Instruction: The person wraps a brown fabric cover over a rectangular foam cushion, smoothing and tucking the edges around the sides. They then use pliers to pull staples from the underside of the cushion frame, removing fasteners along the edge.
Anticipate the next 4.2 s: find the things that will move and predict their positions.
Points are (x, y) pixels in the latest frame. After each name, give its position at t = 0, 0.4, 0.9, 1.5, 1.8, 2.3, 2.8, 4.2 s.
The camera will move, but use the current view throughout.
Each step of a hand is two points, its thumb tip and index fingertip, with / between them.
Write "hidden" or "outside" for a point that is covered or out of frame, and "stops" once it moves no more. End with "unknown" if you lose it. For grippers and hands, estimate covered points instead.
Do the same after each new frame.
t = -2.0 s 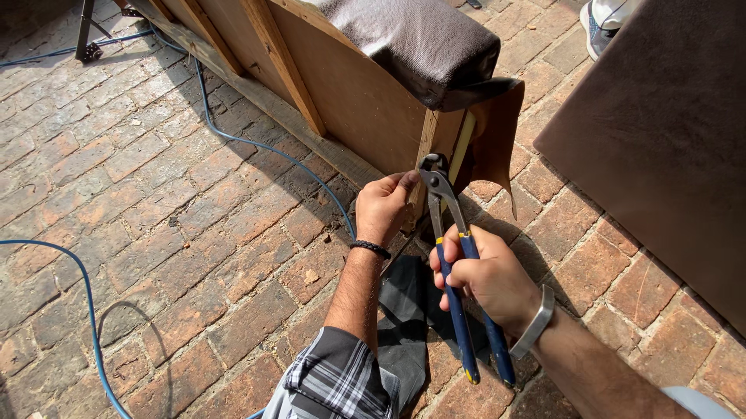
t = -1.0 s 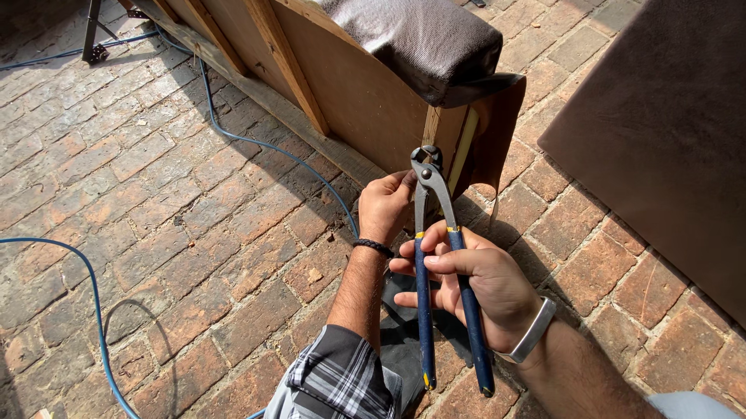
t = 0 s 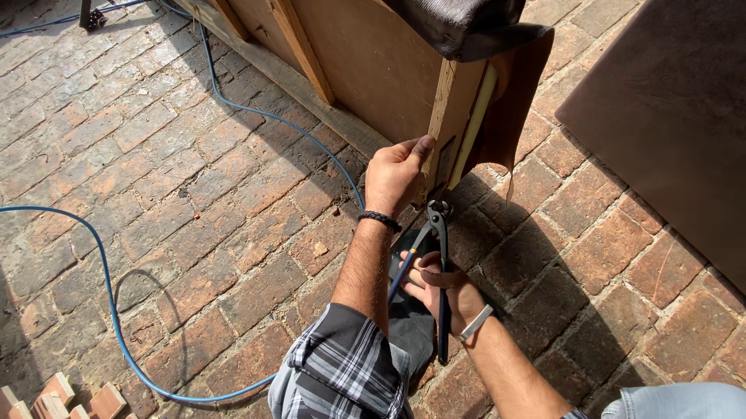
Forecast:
blue-handled pincer pliers: (430, 256) (411, 254) (411, 252) (419, 251) (409, 250) (419, 254) (423, 253) (415, 298)
wooden cushion frame with brown leather cover: (361, 56) (361, 56) (361, 56) (361, 56) (361, 56) (370, 72) (361, 65) (356, 53)
left hand: (430, 140)/(427, 146) (421, 183)/(419, 166) (416, 181)/(412, 157) (413, 183)/(406, 164) (431, 161)/(421, 137) (439, 141)/(414, 137) (431, 142)/(407, 137) (433, 132)/(408, 123)
right hand: (423, 274)/(416, 258) (402, 259)/(402, 248) (399, 253)/(387, 235) (413, 244)/(401, 231) (390, 250)/(395, 245) (410, 263)/(413, 258) (423, 271)/(437, 250) (430, 334)/(429, 311)

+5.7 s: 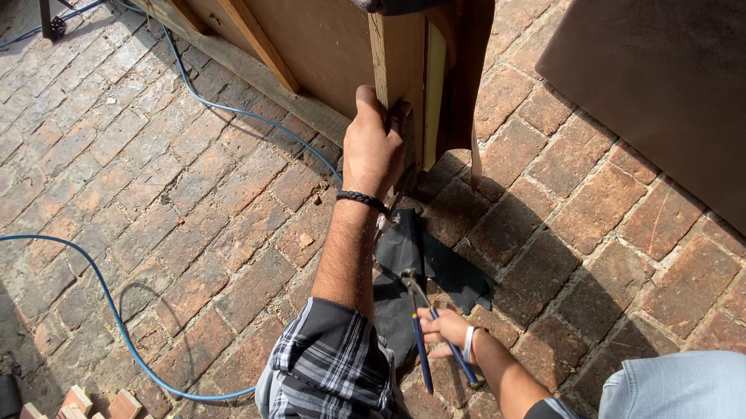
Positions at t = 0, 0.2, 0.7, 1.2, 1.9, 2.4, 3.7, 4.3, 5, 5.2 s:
blue-handled pincer pliers: (427, 320) (433, 260) (431, 238) (421, 247) (443, 284) (449, 247) (419, 210) (437, 225) (416, 252) (409, 252)
wooden cushion frame with brown leather cover: (326, 44) (334, 48) (341, 58) (332, 46) (326, 40) (334, 43) (320, 42) stops
left hand: (398, 113)/(376, 99) (400, 112)/(376, 101) (399, 110)/(373, 102) (400, 95)/(383, 82) (407, 90)/(386, 83) (409, 86)/(390, 82) (405, 90)/(388, 85) (405, 92)/(388, 85) (404, 100)/(387, 94) (402, 106)/(387, 107)
right hand: (426, 323)/(423, 312) (427, 267)/(427, 256) (425, 238)/(422, 233) (402, 254)/(405, 258) (443, 300)/(446, 301) (443, 256)/(447, 245) (419, 224)/(404, 202) (431, 211)/(428, 225) (402, 229)/(405, 242) (404, 226)/(404, 243)

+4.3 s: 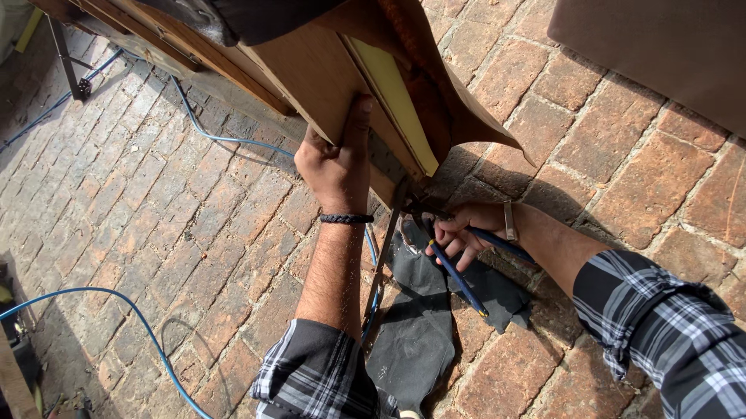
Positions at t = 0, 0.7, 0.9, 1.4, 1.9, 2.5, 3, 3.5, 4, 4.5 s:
blue-handled pincer pliers: (450, 236) (431, 269) (419, 274) (453, 353) (449, 313) (392, 265) (455, 217) (544, 308) (496, 315) (529, 345)
wooden cushion frame with brown leather cover: (263, 61) (270, 64) (270, 59) (259, 68) (288, 66) (316, 63) (334, 68) (325, 51) stops
left hand: (362, 104)/(345, 98) (367, 112)/(349, 107) (367, 119)/(354, 121) (353, 114)/(334, 107) (371, 120)/(359, 113) (393, 120)/(376, 116) (398, 131)/(382, 113) (396, 125)/(384, 108) (376, 175)/(342, 168) (450, 235)/(434, 236)
right hand: (441, 222)/(441, 238) (412, 244)/(417, 259) (409, 244)/(412, 264) (444, 366)/(444, 359) (435, 315)/(429, 298) (385, 252)/(363, 252) (476, 238)/(481, 239) (551, 314)/(528, 297) (499, 322)/(475, 305) (521, 356)/(498, 338)

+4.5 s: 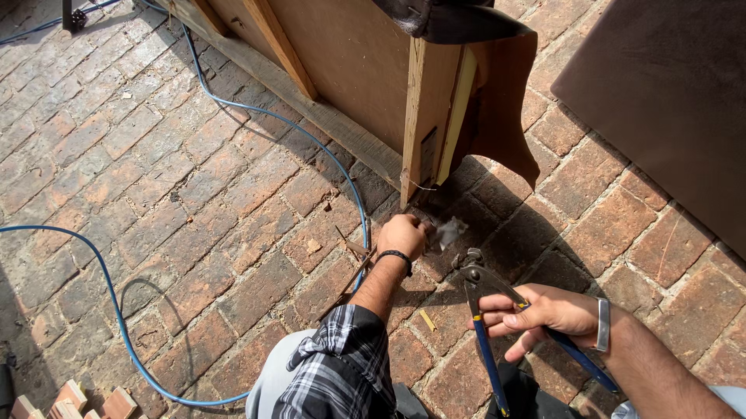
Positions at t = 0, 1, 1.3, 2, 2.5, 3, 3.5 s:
blue-handled pincer pliers: (504, 314) (435, 252) (478, 283) (437, 278) (393, 215) (268, 250) outside
wooden cushion frame with brown leather cover: (347, 56) (347, 56) (347, 56) (347, 56) (347, 56) (273, 3) (187, 22)
left hand: (435, 231)/(418, 231) (368, 168)/(372, 168) (379, 167)/(381, 164) (374, 176)/(348, 146) outside outside outside
right hand: (502, 318)/(474, 313) (418, 246)/(425, 262) (462, 286)/(459, 282) (423, 272)/(416, 269) (394, 199)/(380, 203) (307, 211)/(314, 212) outside

